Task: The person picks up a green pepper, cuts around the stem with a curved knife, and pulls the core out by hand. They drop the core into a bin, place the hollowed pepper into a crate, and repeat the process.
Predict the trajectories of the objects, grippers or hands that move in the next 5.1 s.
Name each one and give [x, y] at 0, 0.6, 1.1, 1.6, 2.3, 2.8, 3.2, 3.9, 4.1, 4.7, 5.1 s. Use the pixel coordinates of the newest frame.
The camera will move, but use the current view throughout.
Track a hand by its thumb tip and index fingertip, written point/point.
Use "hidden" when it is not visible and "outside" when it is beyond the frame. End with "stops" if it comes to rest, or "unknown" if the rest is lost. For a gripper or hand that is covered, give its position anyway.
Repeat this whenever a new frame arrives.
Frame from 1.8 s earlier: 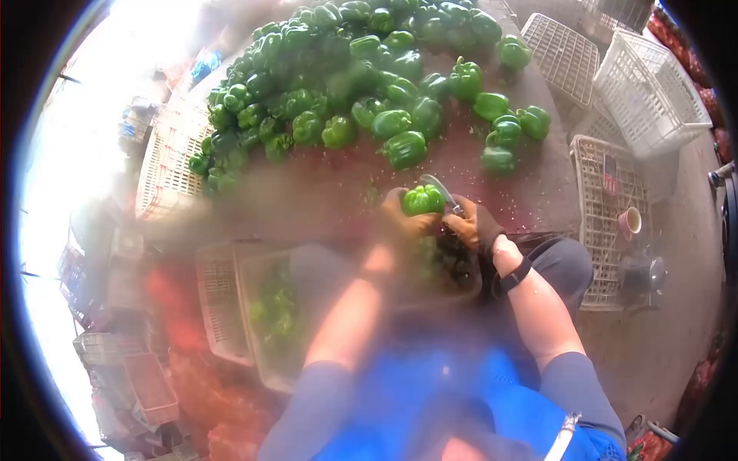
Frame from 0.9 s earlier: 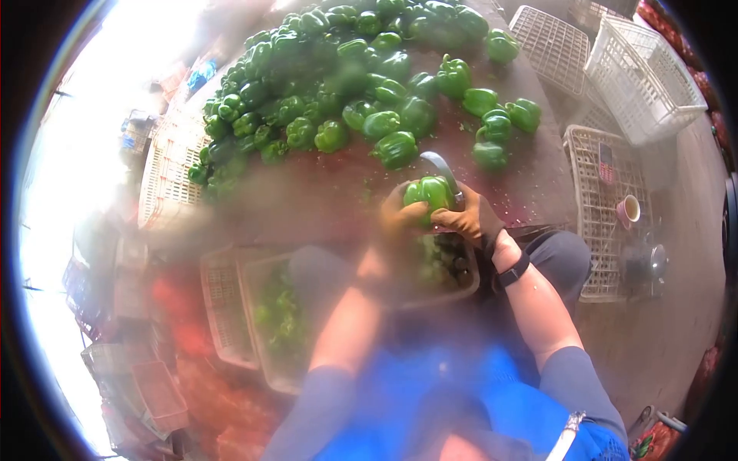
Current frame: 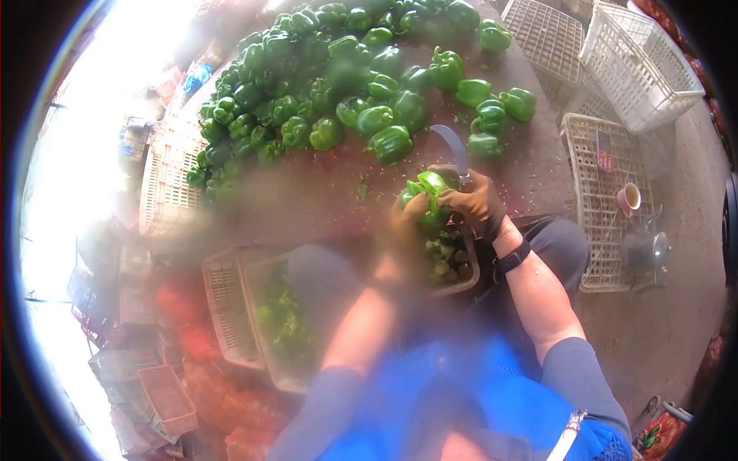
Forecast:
curved knife: [458, 153] [470, 138] [447, 153] [444, 155] [445, 152] [452, 147] [431, 161] [409, 180] [411, 182] [410, 209] [412, 195]
green bell pepper: [428, 195] [438, 188] [441, 196] [428, 196] [416, 191] [398, 193] [242, 237] hidden hidden hidden hidden
left hand: [421, 197]/[435, 187] [445, 216]/[434, 176] [454, 222]/[428, 169] [441, 209]/[420, 179] [419, 201]/[411, 177] [400, 196]/[396, 177] [227, 247]/[234, 225] [414, 222]/[419, 201] [416, 224]/[415, 209] [290, 216]/[285, 211] [245, 274]/[239, 269]
right hand: [439, 196]/[434, 169] [451, 182]/[445, 168] [435, 192]/[432, 185] [432, 192]/[434, 185] [431, 191]/[428, 180] [431, 189]/[429, 164] [425, 201]/[418, 181] [412, 225]/[401, 170] [418, 229]/[407, 187] [426, 237]/[415, 218] [418, 220]/[415, 204]

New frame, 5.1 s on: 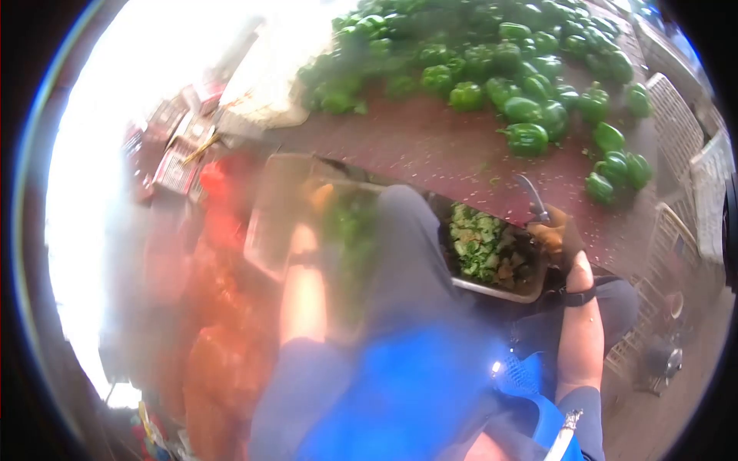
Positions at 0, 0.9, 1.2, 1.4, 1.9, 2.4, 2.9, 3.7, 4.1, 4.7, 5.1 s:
curved knife: [535, 199] [570, 178] [554, 185] [551, 188] [557, 186] [590, 178] [588, 175] [586, 175] [574, 179] [580, 178] [560, 181]
green bell pepper: [526, 139] [536, 149] [541, 178] [541, 176] [543, 180] [558, 190] [559, 191] [560, 190] [553, 191] [518, 176] [315, 189]
left hand: [327, 189]/[323, 181] [534, 163]/[527, 132] [542, 196]/[529, 162] [543, 190]/[528, 160] [538, 181]/[529, 167] [550, 196]/[550, 179] [547, 202]/[553, 183] [553, 214]/[550, 177] [542, 211]/[546, 167] [500, 182]/[512, 151] [319, 188]/[310, 173]
right hand: [531, 225]/[531, 209] [562, 198]/[563, 190] [550, 203]/[554, 186] [543, 206]/[550, 187] [537, 207]/[545, 187] [557, 206]/[560, 188] [563, 207]/[561, 196] [556, 203]/[559, 192] [550, 208]/[553, 196] [561, 205]/[560, 183] [545, 215]/[539, 197]

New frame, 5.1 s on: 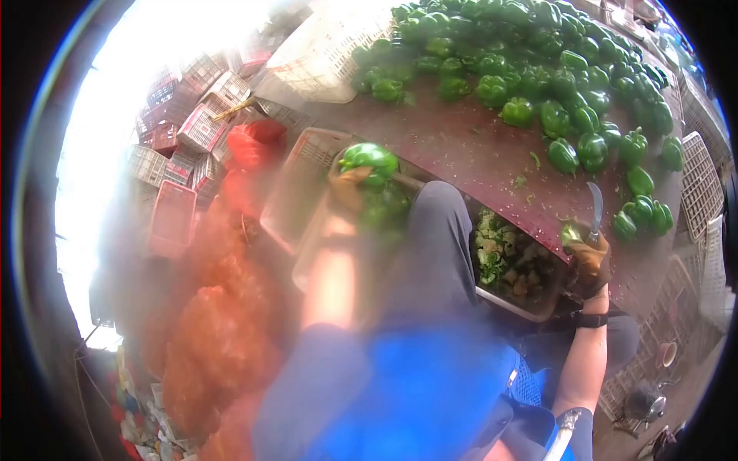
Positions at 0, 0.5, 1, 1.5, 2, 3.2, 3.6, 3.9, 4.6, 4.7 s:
curved knife: [596, 212] [582, 213] [573, 218] [569, 218] [564, 225] [632, 217] [614, 222] [612, 223] [591, 237] [589, 236]
green bell pepper: [368, 167] [350, 201] hidden hidden hidden hidden hidden hidden hidden hidden
green bell pepper: [593, 153] [593, 153] [593, 153] [593, 153] [593, 153] [609, 165] [593, 220] [597, 218] [595, 212] [592, 209]
left hand: [369, 168]/[362, 150] [490, 196]/[493, 182] [570, 252]/[568, 242] [573, 248]/[569, 237] [531, 205]/[532, 194] [605, 178]/[609, 146] [585, 229]/[594, 195] [597, 230]/[597, 200] [599, 216]/[589, 191] [597, 211]/[586, 188]
right hand: [577, 241]/[575, 223] [564, 240]/[567, 213] [562, 256]/[574, 220] [556, 246]/[567, 220] [555, 259]/[558, 232] [620, 235]/[625, 221] [603, 235]/[607, 223] [606, 236]/[611, 224] [590, 245]/[601, 233] [587, 246]/[596, 234]

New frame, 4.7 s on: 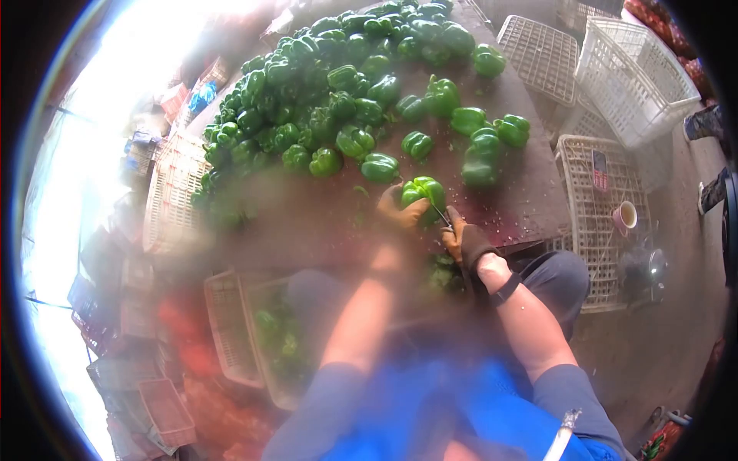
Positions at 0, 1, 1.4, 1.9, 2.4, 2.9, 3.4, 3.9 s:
curved knife: [443, 217] [464, 172] [451, 183] [445, 193] [434, 207] [427, 202] [404, 212] [402, 263]
green bell pepper: [423, 197] [430, 211] [426, 217] [427, 227] [416, 232] [418, 225] [302, 261] hidden
left hand: [425, 197]/[406, 184] [433, 227]/[433, 205] [440, 237]/[418, 198] [444, 246]/[425, 204] [422, 238]/[414, 209] [426, 239]/[417, 203] [304, 267]/[311, 240] [207, 274]/[215, 264]
right hand: [444, 229]/[451, 207] [448, 228]/[444, 213] [437, 215]/[438, 210] [438, 228]/[433, 220] [441, 243]/[433, 232] [441, 242]/[434, 232] [425, 255]/[398, 229] [412, 286]/[414, 277]

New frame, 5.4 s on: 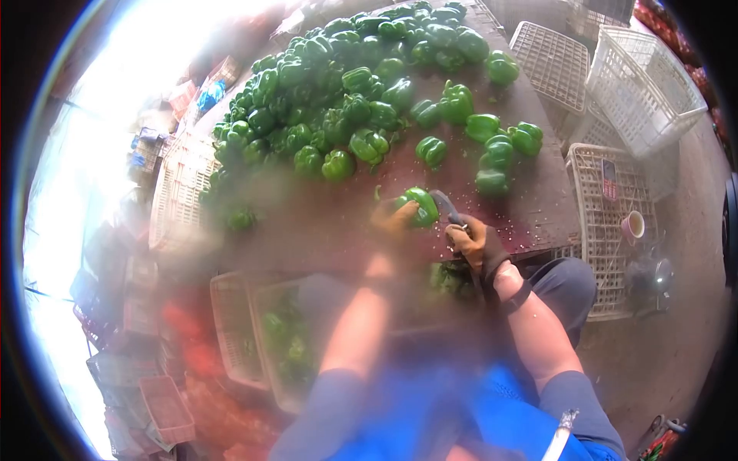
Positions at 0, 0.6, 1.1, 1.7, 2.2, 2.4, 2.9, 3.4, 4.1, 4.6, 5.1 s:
curved knife: [447, 209] [473, 185] [467, 187] [452, 199] [453, 195] [445, 197] [422, 242] [418, 244] [441, 220] [456, 199] [460, 188]
green bell pepper: [419, 207] [448, 224] [449, 231] [440, 243] [428, 241] [423, 243] [239, 281] hidden hidden hidden hidden
green bell pepper: [369, 146] [369, 146] [369, 146] [369, 146] [369, 146] [369, 146] [369, 146] [369, 146] [394, 153] [410, 178] [412, 179]
left hand: [416, 203]/[407, 199] [440, 223]/[437, 212] [439, 232]/[441, 209] [447, 234]/[442, 217] [427, 231]/[423, 217] [422, 237]/[411, 221] [222, 288]/[230, 274] [278, 219]/[274, 209] [393, 154]/[387, 136] [410, 189]/[399, 164] [419, 181]/[398, 165]
right hand: [449, 231]/[448, 219] [457, 222]/[457, 216] [462, 228]/[458, 225] [447, 240]/[442, 214] [448, 236]/[448, 214] [444, 235]/[443, 219] [430, 266]/[430, 257] [429, 265]/[434, 258] [448, 243]/[447, 227] [459, 226]/[462, 215] [467, 206]/[460, 208]

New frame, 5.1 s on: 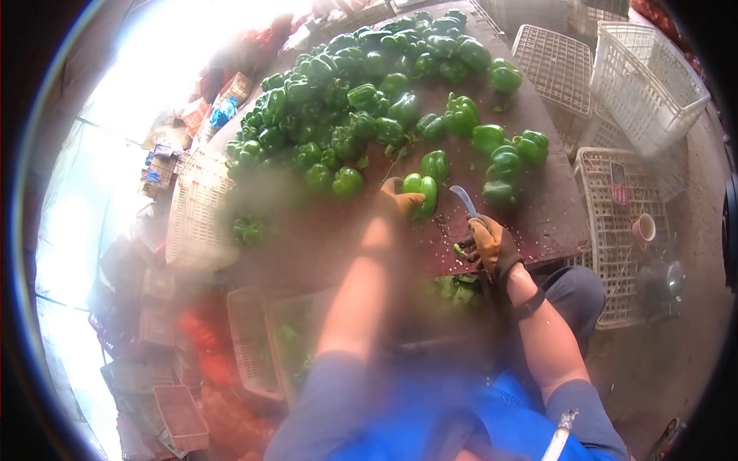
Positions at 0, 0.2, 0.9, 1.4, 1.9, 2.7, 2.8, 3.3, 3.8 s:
curved knife: [466, 203] [466, 200] [459, 235] [454, 247] [469, 217] [480, 203] [476, 203] [474, 197] hidden
green bell pepper: [419, 195] [439, 208] [443, 223] [425, 218] [450, 232] [446, 244] [446, 244] [460, 235] [445, 236]
left hand: [425, 198]/[405, 182] [438, 220]/[422, 194] [446, 227]/[424, 220] [432, 209]/[411, 202] [449, 231]/[446, 222] [435, 246]/[438, 239] [434, 246]/[436, 236] [467, 259]/[440, 221] [440, 252]/[429, 222]
right hand: [472, 221]/[467, 223] [472, 217]/[465, 216] [460, 244]/[451, 234] [456, 260]/[448, 260] [450, 251]/[457, 234] [465, 243]/[464, 233] [467, 241]/[466, 232] [459, 239]/[455, 219] [449, 263]/[446, 242]

